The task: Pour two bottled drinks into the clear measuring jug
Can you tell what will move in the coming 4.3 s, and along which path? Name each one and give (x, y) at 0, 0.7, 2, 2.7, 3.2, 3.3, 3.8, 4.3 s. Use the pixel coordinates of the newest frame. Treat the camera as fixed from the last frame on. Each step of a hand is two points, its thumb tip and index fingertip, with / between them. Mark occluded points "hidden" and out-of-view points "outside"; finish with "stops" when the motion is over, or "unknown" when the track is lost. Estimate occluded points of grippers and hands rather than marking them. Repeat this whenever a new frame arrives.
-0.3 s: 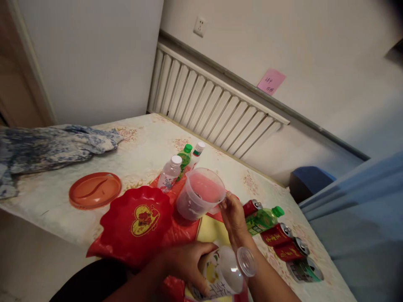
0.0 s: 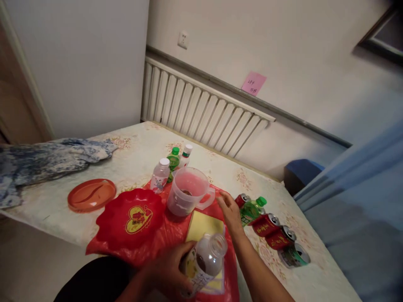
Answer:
clear bottle with white and yellow fruit label: (201, 265) outside outside outside outside outside outside (269, 279)
white bottle cap: hidden (213, 244) outside outside (258, 281) (259, 282) (263, 265) (283, 250)
left hand: (192, 295)/(206, 249) outside/(203, 280) outside outside outside outside outside/(246, 286) (225, 263)/(222, 248)
right hand: (219, 198)/(218, 193) (213, 250)/(211, 241) outside/(280, 297) outside outside/(267, 275) outside/(268, 285) outside/(256, 269) (275, 290)/(268, 256)

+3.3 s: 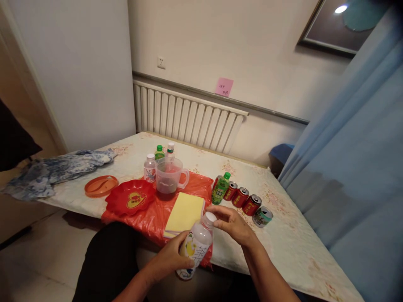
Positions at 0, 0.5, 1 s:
clear bottle with white and yellow fruit label: (195, 247) (200, 233) (222, 220)
white bottle cap: (210, 218) (210, 206) (233, 202)
left hand: (192, 266)/(201, 234) (199, 250)/(203, 223) (196, 219)/(197, 212)
right hand: (212, 223)/(207, 211) (210, 234)/(206, 209) (223, 224)/(225, 209)

